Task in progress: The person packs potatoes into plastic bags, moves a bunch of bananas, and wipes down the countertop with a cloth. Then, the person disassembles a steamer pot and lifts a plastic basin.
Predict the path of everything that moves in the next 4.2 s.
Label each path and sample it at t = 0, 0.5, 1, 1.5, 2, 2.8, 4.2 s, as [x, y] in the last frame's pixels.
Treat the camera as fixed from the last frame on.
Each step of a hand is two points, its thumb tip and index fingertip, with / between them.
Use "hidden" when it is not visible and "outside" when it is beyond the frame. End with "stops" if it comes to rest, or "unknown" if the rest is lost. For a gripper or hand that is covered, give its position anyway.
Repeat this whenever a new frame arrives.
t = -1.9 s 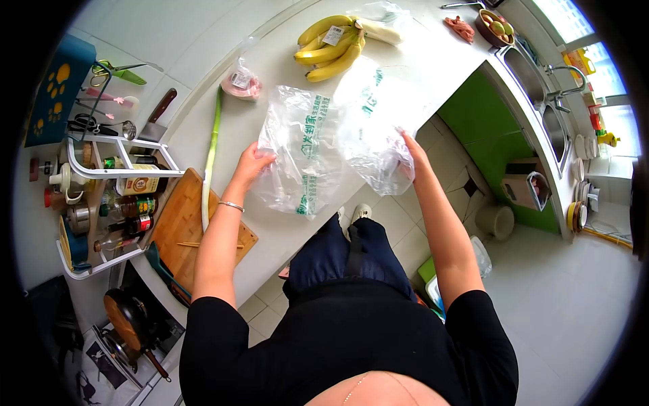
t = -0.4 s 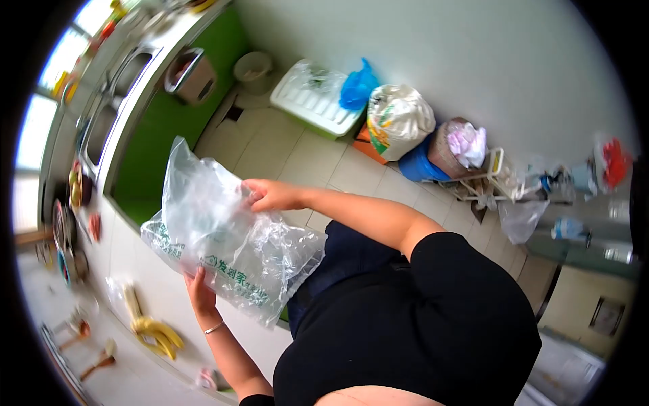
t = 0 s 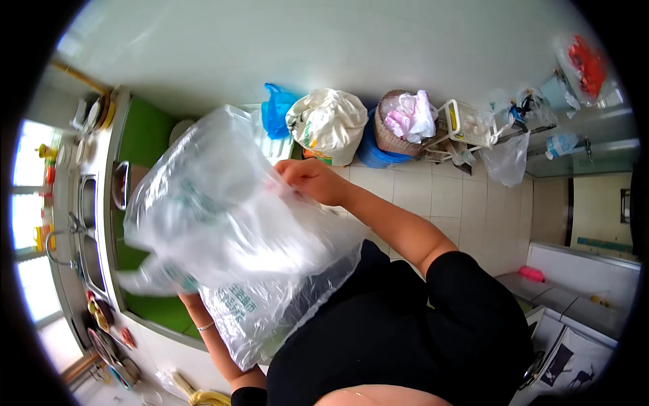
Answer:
clear plastic bag with green print: [259, 310] [285, 189] [380, 107] [414, 91] [408, 101] stops
clear plastic bag with green print: [223, 203] [291, 177] [387, 99] [416, 88] [409, 99] stops
left hand: [185, 259]/[175, 245] [237, 184]/[236, 184] [323, 70]/[338, 59] [410, 109]/[415, 95] [405, 117]/[406, 97] [394, 126]/[386, 105] [369, 397]/[368, 401]
right hand: [289, 188]/[279, 193] [336, 147]/[311, 164] [414, 101]/[416, 92] [432, 89]/[442, 78] [416, 115]/[416, 101] [426, 117]/[422, 102] [290, 402]/[294, 404]

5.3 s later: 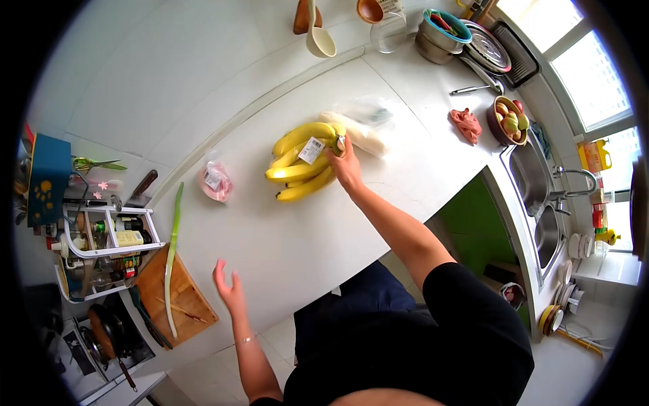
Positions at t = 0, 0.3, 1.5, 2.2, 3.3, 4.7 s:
bunch of bananas: [304, 160] [341, 202] [407, 367] [406, 357] hidden hidden
left hand: [234, 272]/[221, 260] [305, 206]/[301, 190] [418, 373]/[418, 363] [414, 361]/[419, 355] [368, 284]/[369, 274] [414, 132]/[409, 130]
right hand: [328, 152]/[346, 136] [375, 190]/[386, 163] [403, 382]/[398, 377] [400, 366]/[396, 366] [437, 331]/[441, 322] [465, 103]/[461, 96]

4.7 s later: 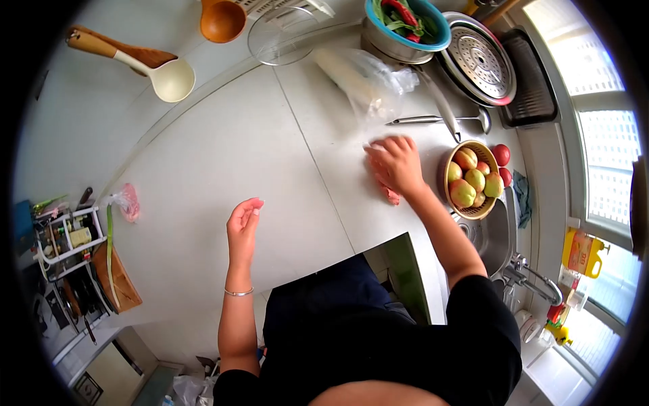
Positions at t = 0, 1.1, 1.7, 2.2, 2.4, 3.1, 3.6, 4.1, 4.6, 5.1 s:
small bag of meat: [128, 203] [111, 236] [110, 274] stops
pink cloth: [385, 175] [159, 165] [116, 197] [130, 236] [139, 259] [205, 264] [191, 281] [141, 172] [189, 158] [209, 276]
left hand: [256, 209]/[257, 201] [94, 249]/[98, 246] [98, 283]/[98, 282] [107, 260]/[103, 251] [106, 261]/[100, 252] [131, 317]/[117, 315] [151, 311]/[139, 303] [156, 291]/[136, 272] [156, 292]/[137, 273] [151, 287]/[141, 275]
right hand: [376, 160]/[368, 149] [141, 185]/[134, 172] [104, 212]/[100, 207] [121, 250]/[117, 251] [126, 267]/[121, 273] [188, 283]/[188, 289] [177, 296]/[173, 300] [134, 182]/[123, 179] [170, 178]/[161, 163] [200, 286]/[189, 282]

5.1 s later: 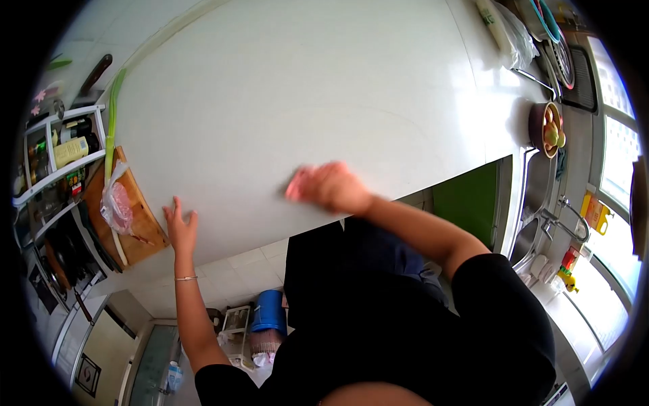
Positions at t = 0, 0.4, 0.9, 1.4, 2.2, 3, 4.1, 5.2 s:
pink cloth: [309, 184] [394, 77] [517, 150] [503, 121] [509, 107] stops
perforated metal steamer plate: hidden [565, 61] [565, 61] [565, 61] [558, 53] [584, 63] [568, 54] [577, 60]
left hand: [193, 215]/[175, 198] [205, 182]/[192, 162] [366, 141]/[363, 115] [474, 137]/[477, 116] [563, 91]/[564, 82] [572, 60]/[566, 49] [558, 57]/[552, 54] [557, 49]/[553, 47]
right hand: [323, 192]/[304, 186] [402, 95]/[398, 68] [523, 153]/[529, 145] [536, 136]/[540, 128] [570, 62]/[570, 62] [587, 82]/[585, 78] [580, 70]/[576, 67] [587, 74]/[585, 72]

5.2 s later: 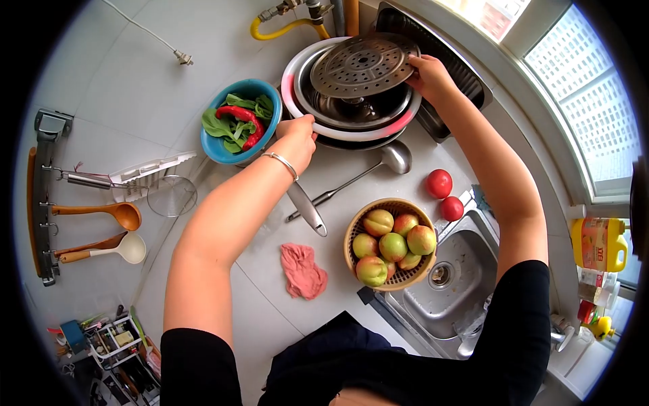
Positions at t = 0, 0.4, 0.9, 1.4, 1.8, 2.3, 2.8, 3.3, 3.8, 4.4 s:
perforated metal steamer plate: [364, 65] [370, 61] [371, 51] [377, 53] [365, 52] [303, 56] [178, 138] [257, 119] [346, 90] [321, 127]
stainless steel bowl: [352, 98] [354, 97] [351, 100] [355, 101] [354, 100] [303, 81] [181, 157] [266, 138] [347, 108] [332, 131]
white and pink plastic basin: [351, 97] [352, 96] [350, 104] [350, 104] [350, 104] [350, 104] [349, 83] [483, 10] [381, 5] [369, 35]
left hand: [311, 116]/[307, 119] [315, 118]/[311, 121] [310, 127]/[305, 127] [324, 104]/[322, 107] [319, 111]/[315, 106] [244, 120]/[244, 112] [150, 213]/[147, 201] [207, 182]/[203, 169] [322, 120]/[309, 108] [320, 109]/[318, 99]
right hand: [407, 54]/[402, 56] [414, 50]/[408, 52] [419, 49]/[412, 48] [426, 53]/[419, 51] [419, 52]/[412, 50] [403, 28]/[416, 19] [417, 71]/[423, 62] [578, 67]/[565, 43] [505, 33]/[505, 16] [500, 45]/[498, 18]

